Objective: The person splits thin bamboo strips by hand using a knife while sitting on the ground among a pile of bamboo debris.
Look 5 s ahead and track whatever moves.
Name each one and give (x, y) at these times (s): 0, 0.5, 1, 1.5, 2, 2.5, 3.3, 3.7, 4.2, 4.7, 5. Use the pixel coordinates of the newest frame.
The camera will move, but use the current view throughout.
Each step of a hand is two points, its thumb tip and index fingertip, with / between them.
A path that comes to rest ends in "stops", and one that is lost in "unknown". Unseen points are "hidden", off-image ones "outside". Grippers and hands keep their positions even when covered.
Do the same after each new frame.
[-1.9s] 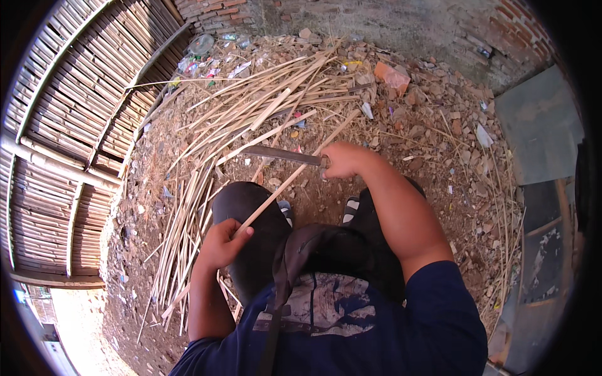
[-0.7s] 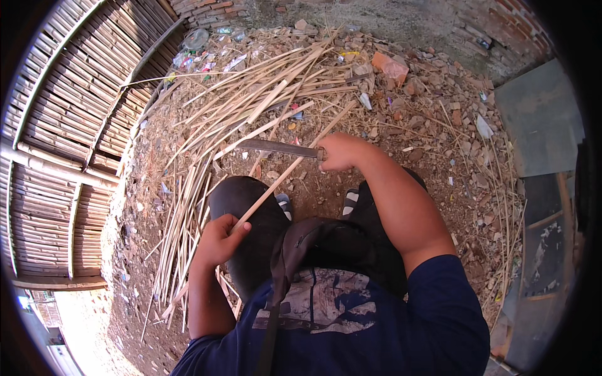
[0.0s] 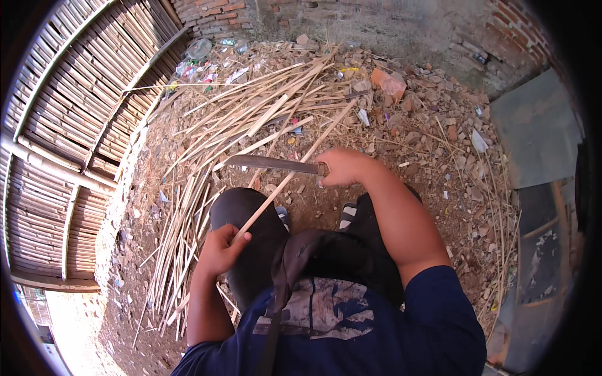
long dark-bladed knife: (283, 164) (281, 169) (282, 170) (289, 155) (293, 145) (288, 153) (290, 156) (289, 158) (291, 147) (303, 128) (282, 164)
right hand: (324, 182)/(324, 168) (324, 185)/(324, 172) (323, 186)/(321, 172) (329, 179)/(327, 165) (331, 172)/(330, 160) (326, 179)/(326, 166) (326, 180)/(327, 166) (325, 181)/(325, 168) (328, 174)/(328, 160) (336, 161)/(338, 146) (326, 181)/(325, 165)

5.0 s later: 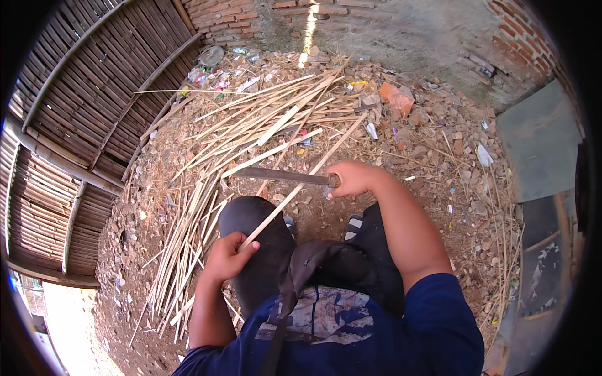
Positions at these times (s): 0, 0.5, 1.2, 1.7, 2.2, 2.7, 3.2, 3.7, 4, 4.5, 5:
long dark-bladed knife: (290, 176) (284, 190) (295, 160) (288, 169) (278, 196) (297, 165) (314, 145) (288, 180) (303, 161) (296, 170) (297, 170)
right hand: (332, 193)/(332, 178) (326, 201)/(324, 185) (336, 187)/(335, 172) (333, 193)/(335, 180) (322, 204)/(324, 191) (335, 192)/(336, 177) (344, 179)/(349, 165) (328, 201)/(325, 187) (338, 190)/(339, 177) (333, 195)/(333, 181) (332, 195)/(333, 181)

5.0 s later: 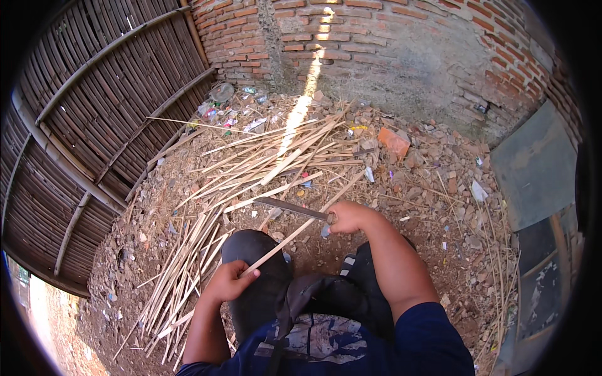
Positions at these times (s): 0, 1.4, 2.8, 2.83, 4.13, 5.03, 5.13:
long dark-bladed knife: (297, 209) (297, 211) (308, 194) (303, 198) (284, 226) (308, 188) (303, 193)
right hand: (329, 233)/(330, 220) (329, 234)/(329, 223) (338, 224)/(341, 212) (336, 227)/(339, 215) (325, 237)/(322, 223) (335, 220)/(338, 211) (334, 223)/(337, 214)

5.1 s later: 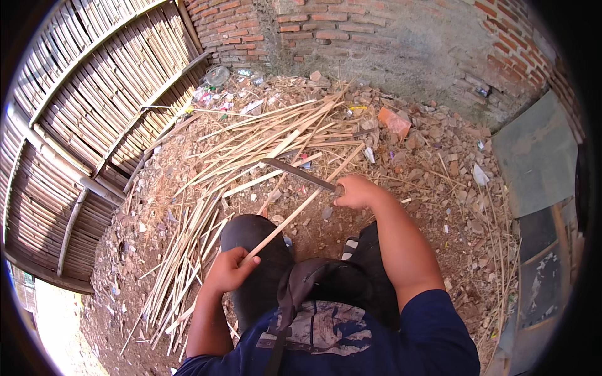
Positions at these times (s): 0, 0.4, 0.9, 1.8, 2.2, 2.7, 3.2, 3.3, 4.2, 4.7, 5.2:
long dark-bladed knife: (305, 175) (286, 193) (295, 190) (292, 192) (294, 193) stops
right hand: (337, 205)/(340, 196) (327, 217)/(328, 205) (332, 211)/(332, 200) (332, 214)/(325, 201) (332, 215)/(325, 200) (331, 215)/(328, 200) (328, 217)/(326, 200) stops

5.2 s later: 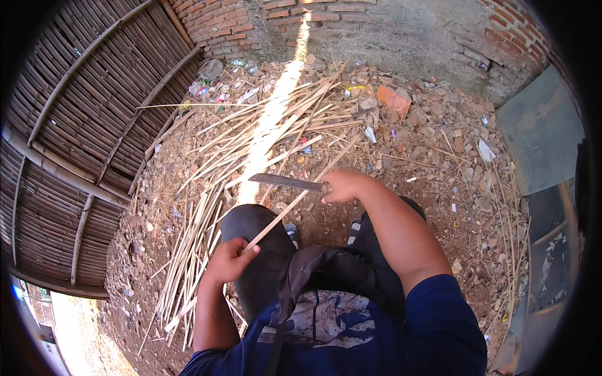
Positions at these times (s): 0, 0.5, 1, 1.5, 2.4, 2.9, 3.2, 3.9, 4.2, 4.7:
long dark-bladed knife: (293, 182) (291, 181) (285, 183) (282, 180) (290, 167) (308, 140) (278, 200) (280, 190) (301, 158) (283, 185)
right hand: (325, 204)/(323, 185) (325, 200)/(326, 185) (326, 199)/(325, 184) (327, 198)/(321, 184) (332, 190)/(328, 177) (338, 175)/(337, 160) (325, 206)/(317, 192) (324, 202)/(324, 190) (337, 186)/(336, 173) (327, 199)/(324, 188)

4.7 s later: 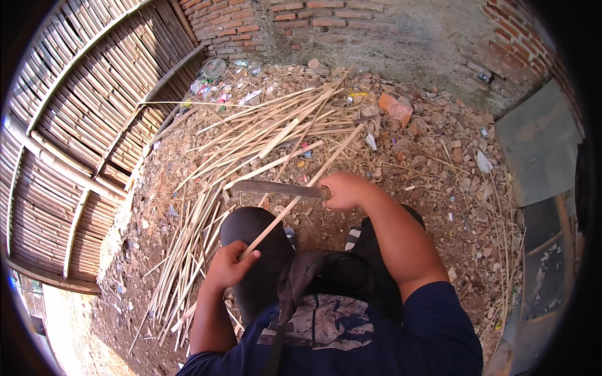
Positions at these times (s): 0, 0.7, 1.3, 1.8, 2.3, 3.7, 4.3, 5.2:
long dark-bladed knife: (284, 189) (294, 177) (294, 178) (292, 180) (291, 181) (305, 148) (310, 149) (293, 166)
right hand: (328, 205)/(324, 194) (333, 198)/(334, 188) (332, 199)/(333, 189) (329, 201)/(328, 187) (330, 200)/(329, 189) (345, 182)/(342, 170) (344, 184)/(342, 172) (330, 194)/(330, 184)

